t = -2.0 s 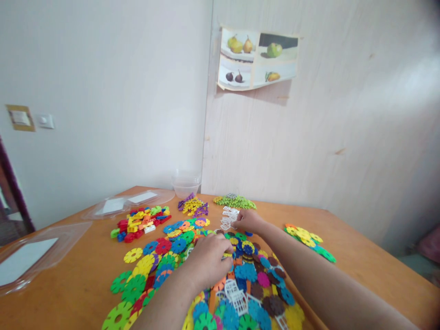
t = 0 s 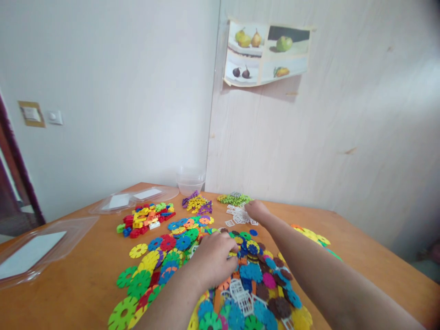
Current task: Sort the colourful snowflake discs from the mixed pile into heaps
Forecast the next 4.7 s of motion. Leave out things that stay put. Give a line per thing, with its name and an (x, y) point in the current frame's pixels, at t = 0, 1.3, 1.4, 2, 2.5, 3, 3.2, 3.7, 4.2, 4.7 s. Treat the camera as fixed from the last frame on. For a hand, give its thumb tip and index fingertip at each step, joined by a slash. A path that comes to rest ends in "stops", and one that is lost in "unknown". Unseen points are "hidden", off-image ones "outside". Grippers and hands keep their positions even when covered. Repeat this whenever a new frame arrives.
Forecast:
right hand: (244, 207)/(247, 208) (230, 225)/(231, 223) (231, 227)/(232, 224) (231, 230)/(233, 222) (247, 209)/(245, 208) (238, 224)/(242, 220) (240, 224)/(243, 222) (242, 211)/(244, 215) (247, 217)/(255, 217) (246, 218)/(250, 213)

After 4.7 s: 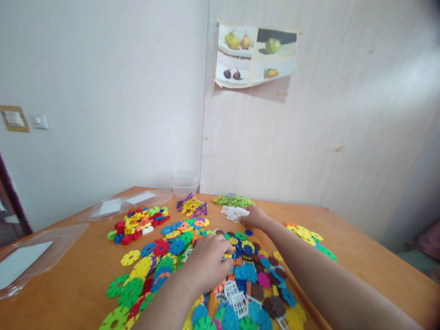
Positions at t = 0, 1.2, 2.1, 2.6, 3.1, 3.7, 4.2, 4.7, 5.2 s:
yellow snowflake disc: hidden hidden (254, 243) (310, 230) hidden hidden hidden hidden hidden
green snowflake disc: hidden hidden (243, 250) (241, 249) (250, 255) (296, 235) hidden hidden hidden
left hand: (229, 261)/(233, 260) (235, 245)/(236, 249) (239, 249)/(237, 253) (239, 247)/(238, 245) (248, 255)/(249, 251) (237, 239)/(233, 238) (225, 237)/(222, 234) (225, 250)/(226, 244) (226, 250)/(230, 244)
right hand: (241, 219)/(245, 213) (247, 249)/(250, 242) (264, 240)/(260, 240) (307, 230)/(308, 226) (258, 259)/(253, 251) (303, 234)/(301, 241) (305, 241)/(304, 243) (296, 242)/(295, 240) (285, 240)/(281, 242)

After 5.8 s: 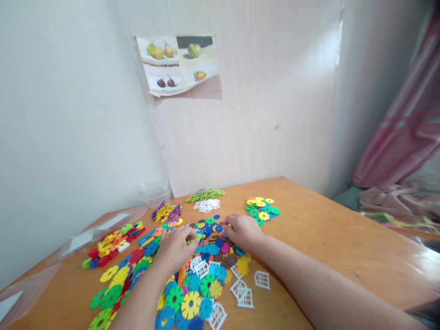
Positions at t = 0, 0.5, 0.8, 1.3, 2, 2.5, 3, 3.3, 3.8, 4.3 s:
lime green snowflake disc: (192, 239) (202, 233) (209, 239) (252, 208) hidden hidden (251, 214) (251, 214) hidden hidden
yellow snowflake disc: hidden hidden hidden hidden hidden (194, 229) (206, 235) (210, 237) (251, 209) hidden
small heap of snowflake discs: (262, 209) (262, 209) (262, 209) (262, 209) (262, 209) (262, 209) (262, 209) (262, 209) (262, 209) (252, 204)
left hand: (196, 240)/(195, 243) (200, 228)/(200, 227) (206, 230)/(205, 228) (187, 226)/(185, 224) (194, 242)/(193, 243) (192, 227)/(193, 233) (202, 229)/(202, 227) (206, 231)/(206, 228) (194, 224)/(194, 224) (196, 226)/(196, 228)
right hand: (225, 225)/(225, 227) (213, 240)/(211, 218) (209, 250)/(207, 232) (251, 211)/(256, 206) (244, 212)/(245, 205) (253, 215)/(252, 217) (208, 250)/(206, 228) (213, 245)/(209, 230) (252, 214)/(254, 207) (245, 214)/(251, 199)

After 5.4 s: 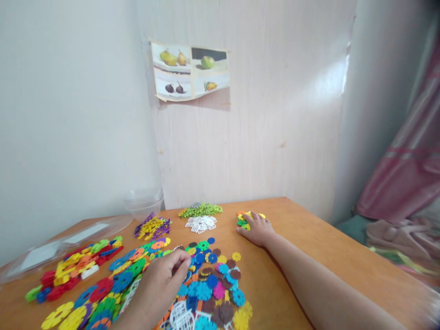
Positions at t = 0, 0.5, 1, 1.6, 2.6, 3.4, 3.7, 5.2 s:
small heap of snowflake discs: (248, 220) (239, 214) (238, 215) (243, 219) stops
left hand: (191, 261)/(189, 272) (191, 263)/(192, 269) (190, 262)/(192, 268) (187, 259)/(189, 265) (182, 265)/(188, 265) (171, 290)/(178, 281) (172, 288)/(179, 279) (172, 258)/(177, 257)
right hand: (239, 230)/(243, 215) (232, 223)/(236, 211) (232, 219)/(237, 212) (258, 204)/(255, 211) (229, 260)/(232, 270) (211, 309)/(214, 297) (214, 292)/(214, 293) unknown

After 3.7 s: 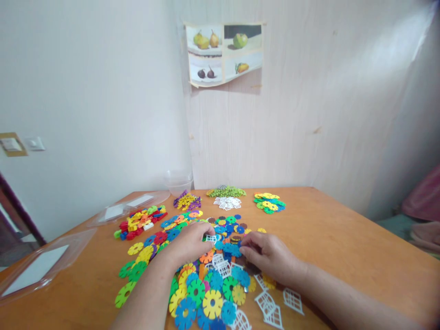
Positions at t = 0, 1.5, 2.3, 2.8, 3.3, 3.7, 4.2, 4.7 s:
white plastic window piece: (224, 269) (224, 269) (220, 263) (234, 215) (231, 204) hidden hidden hidden
white plastic window piece: (218, 261) (218, 261) (218, 261) (218, 261) (218, 261) (218, 259) (222, 247) (219, 244)
left hand: (211, 243)/(215, 238) (208, 223)/(212, 223) (215, 230)/(221, 229) (214, 234)/(219, 236) (212, 231)/(217, 233) (211, 231)/(217, 232) (212, 232)/(220, 231) (218, 240)/(222, 233)

